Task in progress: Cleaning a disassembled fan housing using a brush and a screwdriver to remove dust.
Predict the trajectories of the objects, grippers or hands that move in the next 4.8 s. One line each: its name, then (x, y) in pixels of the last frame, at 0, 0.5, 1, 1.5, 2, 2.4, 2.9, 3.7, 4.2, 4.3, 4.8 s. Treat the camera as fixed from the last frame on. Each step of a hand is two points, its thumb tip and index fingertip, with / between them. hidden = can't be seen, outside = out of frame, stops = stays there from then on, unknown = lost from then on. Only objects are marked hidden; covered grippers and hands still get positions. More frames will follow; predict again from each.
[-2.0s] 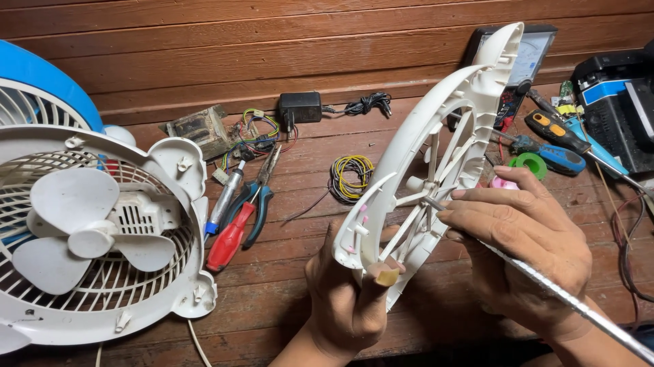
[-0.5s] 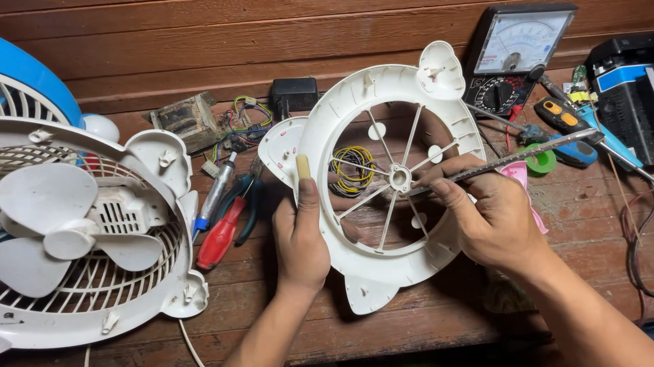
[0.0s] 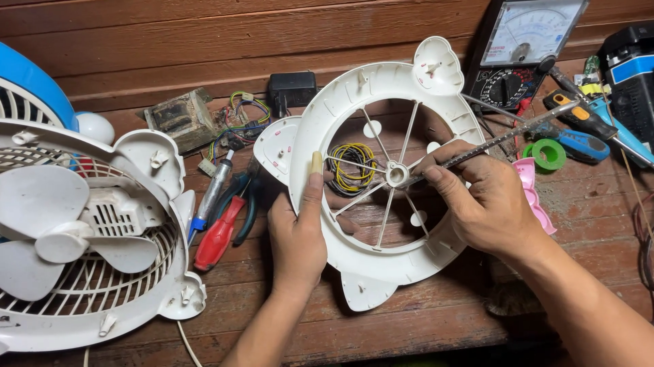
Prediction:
white spoked fan front cover: (396, 176) (395, 175) (396, 176) (400, 178) (398, 180) (400, 178) (401, 179) (421, 182) (442, 200) (442, 200) (444, 208)
long metal scraping tool: (488, 145) (470, 148) (476, 145) (454, 171) (482, 151) (468, 157) (462, 166) (562, 147) (597, 183) (596, 190) (583, 187)
left hand: (315, 177)/(332, 179) (318, 178)/(331, 186) (318, 178)/(331, 185) (322, 178)/(335, 198) (320, 181)/(332, 189) (322, 180)/(335, 192) (324, 180)/(339, 189) (338, 184)/(366, 218) (378, 216)/(386, 194) (380, 215)/(387, 194) (396, 227)/(393, 193)
right hand: (432, 169)/(424, 174) (422, 177)/(415, 181) (421, 176)/(415, 180) (412, 195)/(410, 201) (429, 176)/(428, 184) (420, 189)/(419, 191) (415, 200)/(412, 203) (490, 169)/(473, 180) (493, 199)/(473, 206) (486, 204)/(469, 205) (489, 205)/(473, 207)

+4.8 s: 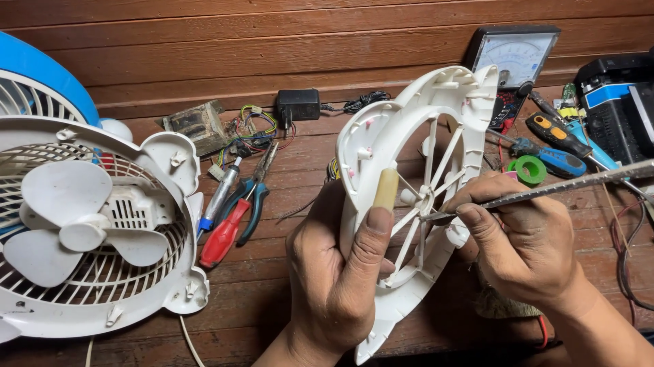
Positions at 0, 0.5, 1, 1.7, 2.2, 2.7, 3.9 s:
white spoked fan front cover: (421, 202) (425, 198) (424, 198) (420, 197) (420, 196) (424, 197) (398, 192)
long metal scraping tool: (544, 192) (528, 188) (533, 187) (526, 195) (484, 221) (537, 200) (529, 229)
left hand: (380, 213)/(381, 192) (387, 222)/(390, 201) (380, 217)/(384, 202) (372, 209)/(380, 177) (372, 209)/(377, 199) (369, 228)/(383, 193) (364, 218)/(378, 198)
right hand: (466, 207)/(453, 210) (458, 217)/(449, 222) (459, 211)/(448, 221) (448, 226)/(437, 231) (427, 251)/(422, 254) (471, 219)/(457, 229) (463, 223)/(446, 220)

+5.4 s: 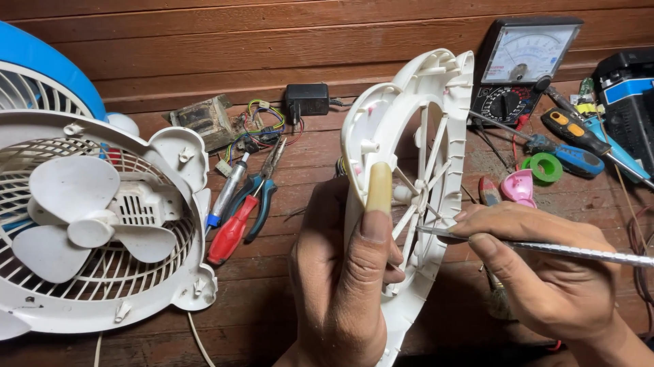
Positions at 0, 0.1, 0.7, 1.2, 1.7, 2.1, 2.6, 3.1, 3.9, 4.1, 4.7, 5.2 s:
white spoked fan front cover: (416, 194) (421, 196) (419, 195) (417, 196) (419, 196) (421, 197) (420, 196) (421, 194) (422, 194) (423, 194) (436, 186) (457, 175)
long metal scraping tool: (542, 247) (543, 245) (545, 248) (546, 251) (541, 253) (540, 259) (539, 252) (533, 264) (534, 255) (528, 272) (548, 211) (558, 181)
left hand: (374, 219)/(389, 198) (383, 224)/(396, 200) (381, 222)/(393, 199) (380, 221)/(392, 206) (379, 222)/(392, 206) (380, 222)/(394, 207) (379, 216)/(394, 206) (376, 216)/(390, 207) (378, 211)/(392, 202) (377, 213)/(393, 197) (399, 228)/(407, 197) (434, 251)/(432, 203)
right hand: (477, 237)/(459, 230) (476, 233)/(460, 224) (472, 232)/(457, 226) (469, 238)/(452, 230) (465, 242)/(452, 235) (468, 251)/(448, 245) (470, 249)/(453, 242) (463, 262)/(441, 258) (466, 256)/(446, 253) (455, 277)/(431, 277) (497, 220)/(470, 223) (480, 211)/(458, 221)

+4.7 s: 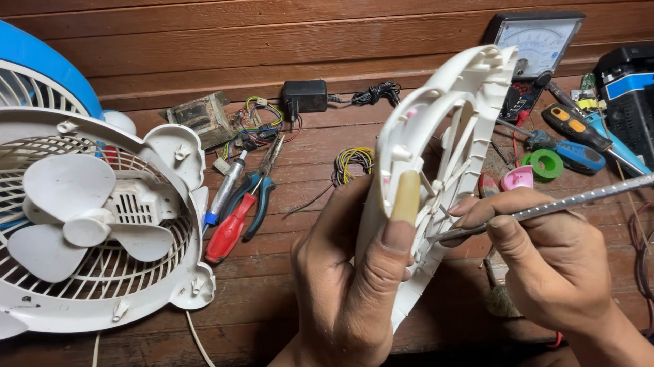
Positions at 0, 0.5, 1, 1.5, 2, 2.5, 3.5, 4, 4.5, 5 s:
white spoked fan front cover: (433, 183) (455, 172) (454, 168) (460, 171) (457, 173) (457, 176) (363, 158) (384, 183) (394, 203) (389, 196)
long metal scraping tool: hidden hidden hidden hidden hidden hidden (483, 223) (480, 276) stops
wooden paintbrush with red tip: (497, 267) (497, 267) (497, 267) (497, 267) (497, 267) (497, 267) (497, 267) (497, 267) (537, 281) hidden
left hand: (396, 226)/(405, 195) (431, 249)/(430, 201) (422, 244)/(423, 207) (425, 244)/(425, 209) (416, 236)/(420, 193) (412, 234)/(418, 193) (301, 164)/(329, 199) (342, 191)/(354, 176) (375, 226)/(377, 152) (361, 212)/(371, 163)
right hand: (495, 217)/(469, 220) (479, 208)/(457, 218) (451, 242)/(437, 251) (458, 237)/(445, 252) (442, 252)/(430, 263) (454, 240)/(440, 255) (458, 230)/(477, 243) (480, 232)/(518, 217) (499, 228)/(531, 212) (619, 256)/(616, 229)

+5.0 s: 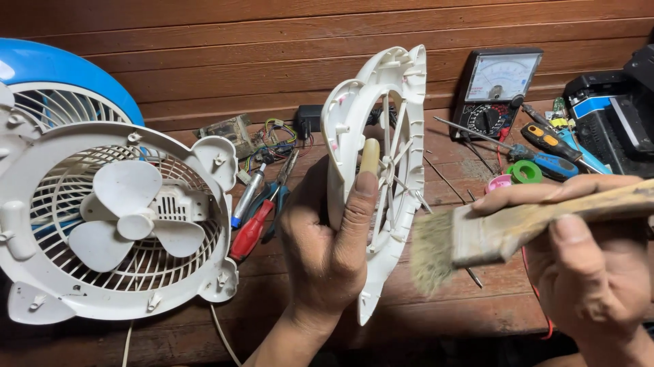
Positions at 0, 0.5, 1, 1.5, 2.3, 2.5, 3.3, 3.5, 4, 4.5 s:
white spoked fan front cover: (385, 171) (383, 162) (393, 168) (391, 170) (405, 169) (405, 167) (381, 167) (356, 160) (348, 168) (352, 150)
wooden paintbrush with red tip: (531, 222) (480, 237) (487, 247) (509, 216) (526, 192) (526, 210) (545, 167) (558, 176) (491, 199) (550, 170)
left hand: (366, 179)/(372, 152) (364, 177)/(374, 156) (367, 181)/(370, 182) (363, 181)/(369, 168) (385, 208)/(369, 228) (391, 208)/(376, 218) (319, 175)/(321, 144) (274, 152)/(298, 142) (254, 151)/(288, 150) (243, 172)/(295, 155)
right hand: (560, 218)/(558, 201) (477, 243)/(492, 225) (476, 254)/(487, 233) (481, 222)/(492, 217) (504, 199)/(539, 184) (537, 208)/(537, 206) (564, 153)/(538, 165) (546, 152)/(542, 159) (455, 196)/(469, 189) (587, 193)/(563, 164)

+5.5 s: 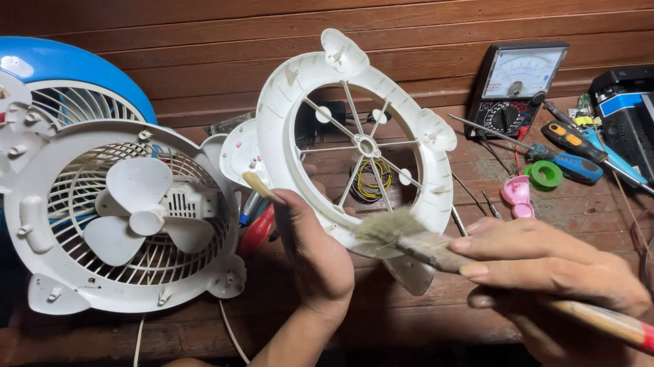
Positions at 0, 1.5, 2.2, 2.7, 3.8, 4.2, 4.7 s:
white spoked fan front cover: (364, 148) (373, 174) (393, 142) (399, 125) (424, 137) (407, 124) (390, 134)
wooden paintbrush with red tip: (501, 275) (572, 190) (541, 189) (530, 203) (493, 274) (526, 265) (470, 275)
left hand: (279, 201)/(309, 174) (248, 150)/(311, 161) (220, 173)/(274, 131) (322, 177)/(330, 145) (347, 193)/(381, 184) (331, 194)/(372, 190) (303, 182)/(353, 192)
right hand: (478, 298)/(463, 276) (561, 161)/(533, 186) (490, 179)/(528, 198) (498, 182)/(508, 202) (475, 300)/(459, 264) (504, 293)/(490, 258) (459, 298)/(444, 274)

